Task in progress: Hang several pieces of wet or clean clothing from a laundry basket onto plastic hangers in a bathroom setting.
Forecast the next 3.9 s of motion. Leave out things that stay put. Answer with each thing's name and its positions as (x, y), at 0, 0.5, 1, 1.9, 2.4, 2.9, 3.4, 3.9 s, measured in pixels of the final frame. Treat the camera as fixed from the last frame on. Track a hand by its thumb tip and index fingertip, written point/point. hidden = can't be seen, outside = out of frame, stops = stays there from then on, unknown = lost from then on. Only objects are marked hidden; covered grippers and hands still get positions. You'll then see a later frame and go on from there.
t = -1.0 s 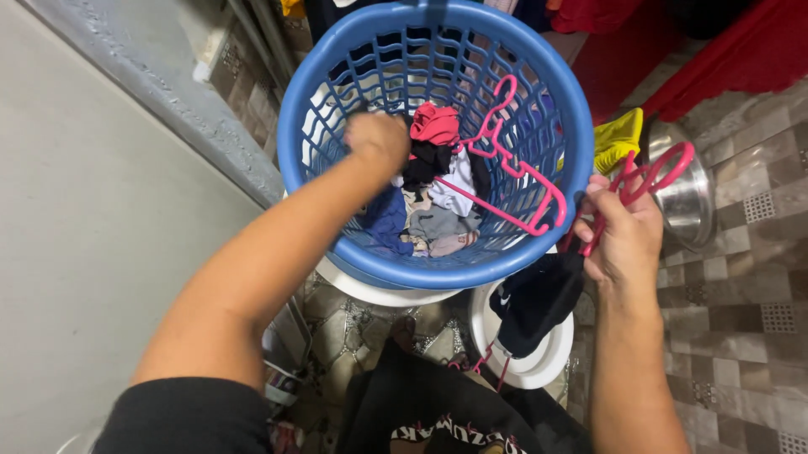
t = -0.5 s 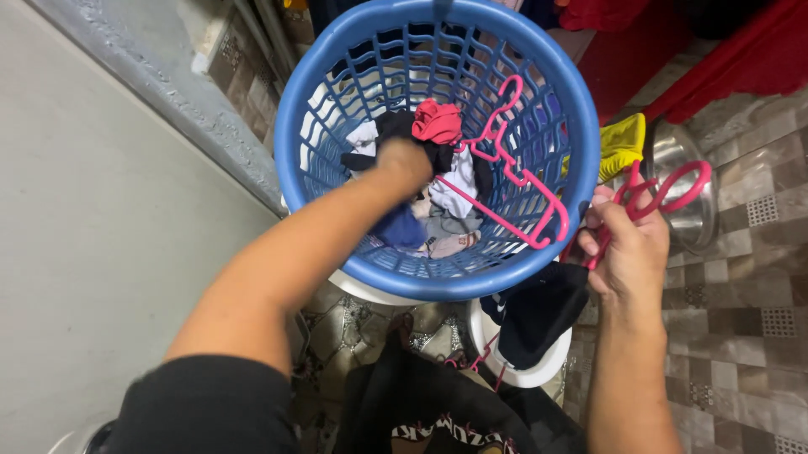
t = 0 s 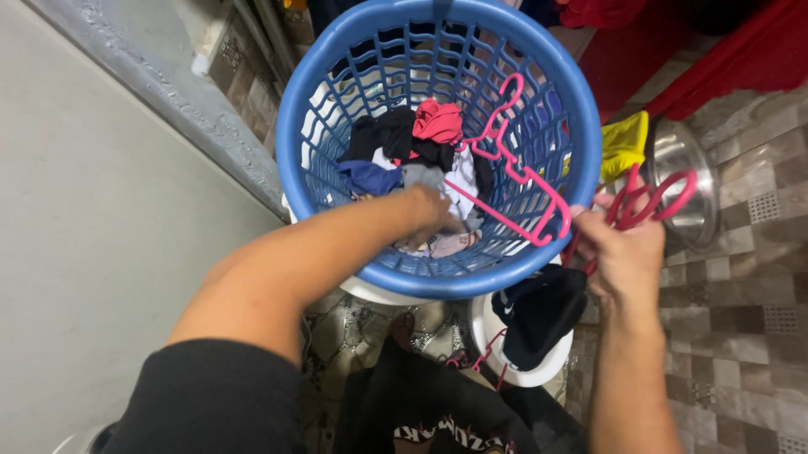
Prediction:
pink hanger with yellow and black garments: (624, 208) (611, 210) (607, 208) (626, 209) (708, 237) outside outside (679, 341)
black and beige patterned garment: hidden (401, 207) (403, 186) (522, 143) (726, 202) outside (749, 351) (621, 363)
left hand: (416, 242)/(460, 233) (407, 173)/(410, 168) (421, 125)/(425, 116) (582, 36)/(560, 78) unknown
right hand: (582, 209)/(597, 194) (564, 220)/(595, 169) (558, 221)/(589, 163) (580, 209)/(607, 182) (680, 228)/(693, 216) outside outside (682, 340)/(696, 319)

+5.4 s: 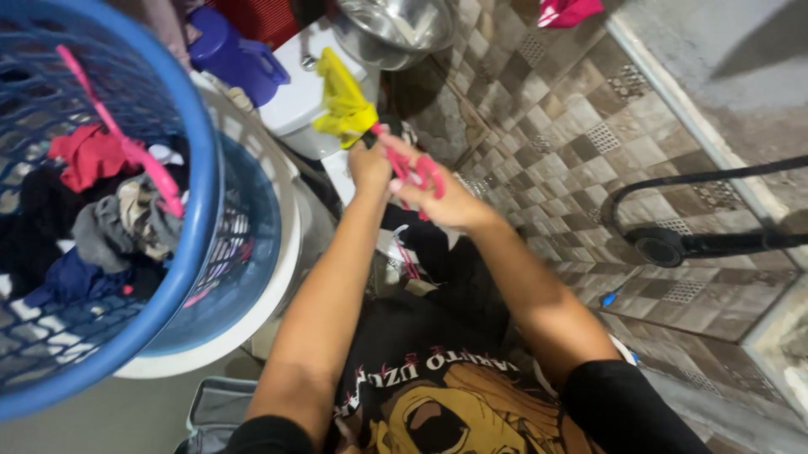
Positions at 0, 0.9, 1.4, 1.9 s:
pink hanger with yellow and black garments: (404, 170) (369, 204) (366, 189) (377, 183)
black and beige patterned garment: (401, 217) (402, 159) (413, 146) (425, 149)
left hand: (384, 129)/(381, 139) (382, 140)/(380, 153) (401, 143)/(392, 145) (410, 137)/(400, 149)
right hand: (393, 182)/(385, 138) (437, 144)/(431, 136) (447, 150)/(447, 135) (465, 116)/(461, 123)

